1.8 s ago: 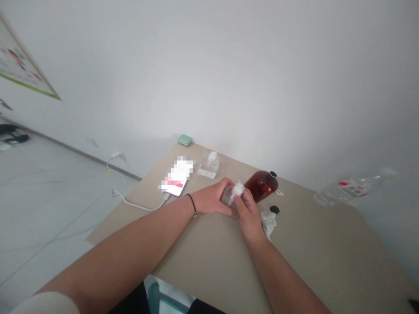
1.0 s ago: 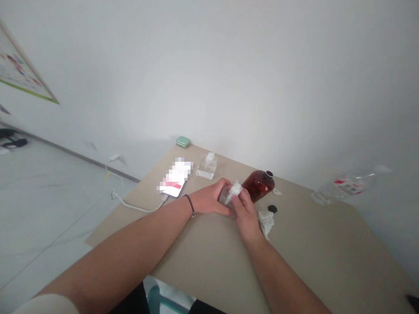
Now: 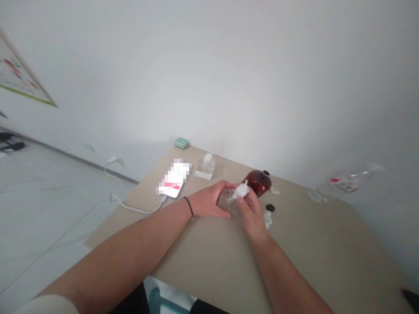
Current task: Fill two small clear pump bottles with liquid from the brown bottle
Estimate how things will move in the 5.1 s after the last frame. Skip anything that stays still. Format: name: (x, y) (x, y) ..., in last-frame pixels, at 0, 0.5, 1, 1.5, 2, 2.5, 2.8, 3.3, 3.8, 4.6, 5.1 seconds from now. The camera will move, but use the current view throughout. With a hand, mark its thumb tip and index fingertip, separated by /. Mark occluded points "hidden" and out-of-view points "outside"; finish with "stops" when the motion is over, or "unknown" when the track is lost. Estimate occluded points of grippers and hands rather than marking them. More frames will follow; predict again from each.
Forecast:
white pump head with tube: (242, 190) (261, 196) hidden (289, 198) (280, 195) (271, 192) (265, 191) stops
large brown bottle: (257, 183) (257, 183) (257, 183) (257, 183) (257, 183) (257, 183) (257, 183) (257, 187) (264, 210) (253, 211) (252, 209)
right hand: (237, 196)/(234, 187) (253, 199)/(249, 191) (282, 201)/(277, 193) (281, 196)/(283, 189) (265, 191)/(265, 185) (262, 193)/(261, 188) (274, 189)/(271, 180) (250, 190)/(266, 177) (270, 208)/(283, 192) (258, 217)/(248, 194) (260, 215)/(246, 193)

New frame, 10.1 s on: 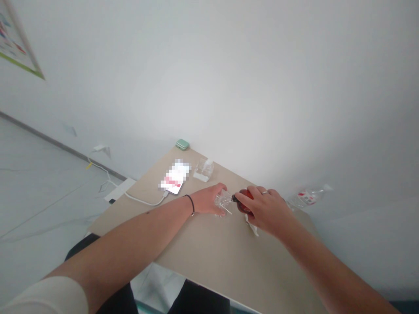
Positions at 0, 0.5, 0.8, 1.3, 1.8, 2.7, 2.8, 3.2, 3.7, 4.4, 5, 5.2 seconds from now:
large brown bottle: (250, 201) (252, 201) (254, 201) (257, 200) (258, 199) (258, 195) (258, 195) (258, 194) (259, 194) (251, 195) (245, 192) (244, 192)
right hand: (250, 210)/(238, 198) (250, 210)/(239, 199) (250, 210)/(240, 199) (251, 209)/(240, 199) (247, 204)/(238, 197) (245, 199)/(236, 195) (245, 199)/(236, 195) (243, 199)/(236, 195) (242, 199)/(235, 195) (251, 202)/(243, 184) (240, 192)/(256, 182) (238, 196)/(257, 183)

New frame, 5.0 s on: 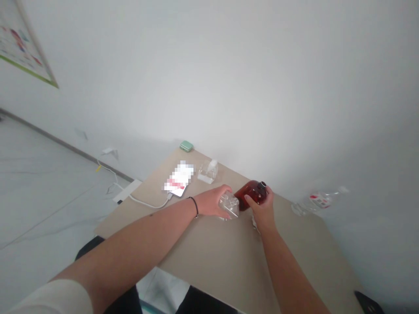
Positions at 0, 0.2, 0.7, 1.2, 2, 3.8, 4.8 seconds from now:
white pump head with tube: hidden hidden (260, 204) (260, 204) (259, 203) hidden (237, 201)
right hand: (246, 194)/(263, 184) (244, 198)/(264, 185) (278, 211)/(277, 206) (271, 212)/(266, 207) (256, 199)/(257, 200) unknown

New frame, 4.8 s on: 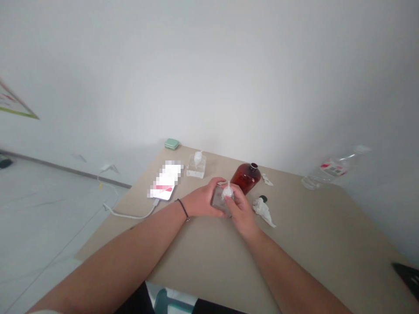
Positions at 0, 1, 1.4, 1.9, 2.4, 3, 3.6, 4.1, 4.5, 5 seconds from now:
white pump head with tube: (227, 192) (227, 192) (227, 192) (227, 193) (227, 192) (226, 193) (226, 193) (227, 196) (235, 194) (231, 192)
left hand: (225, 217)/(225, 180) (225, 217)/(226, 180) (226, 217)/(226, 180) (225, 217)/(225, 180) (224, 218)/(225, 180) (224, 218)/(226, 180) (225, 218)/(226, 180) (227, 220)/(227, 179) (238, 219)/(227, 178) (235, 218)/(224, 186)
right hand: (224, 195)/(221, 188) (222, 197)/(222, 189) (226, 196)/(224, 189) (232, 201)/(228, 188) (234, 194)/(229, 187) (235, 194)/(232, 192) (234, 195)/(230, 192) (226, 199)/(223, 194) (234, 198)/(232, 193) (260, 208)/(254, 206)

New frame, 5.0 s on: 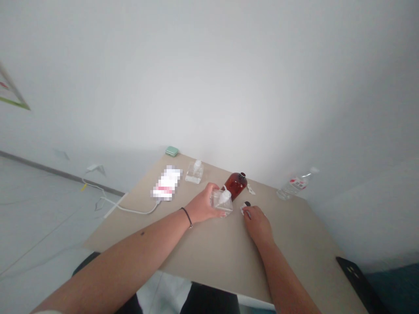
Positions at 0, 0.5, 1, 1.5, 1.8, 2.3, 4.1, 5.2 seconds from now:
small clear square bottle: (222, 201) (218, 200) (221, 201) (222, 207) (220, 198) (218, 195) (213, 190) (214, 201)
white pump head with tube: (225, 195) (223, 194) (233, 194) (227, 194) (229, 187) (225, 189) (217, 183) (215, 187)
crumpled white tissue: (245, 210) (224, 190) (230, 191) (232, 191) (233, 191) (228, 190) (225, 193) (225, 194)
left hand: (227, 217)/(219, 191) (226, 211)/(215, 178) (225, 202)/(218, 185) (226, 212)/(220, 189) (221, 189)/(217, 187) (224, 206)/(217, 185) (217, 195)/(211, 180) (210, 186)/(213, 186)
right hand: (245, 212)/(241, 210) (224, 201)/(224, 187) (228, 197)/(227, 187) unknown

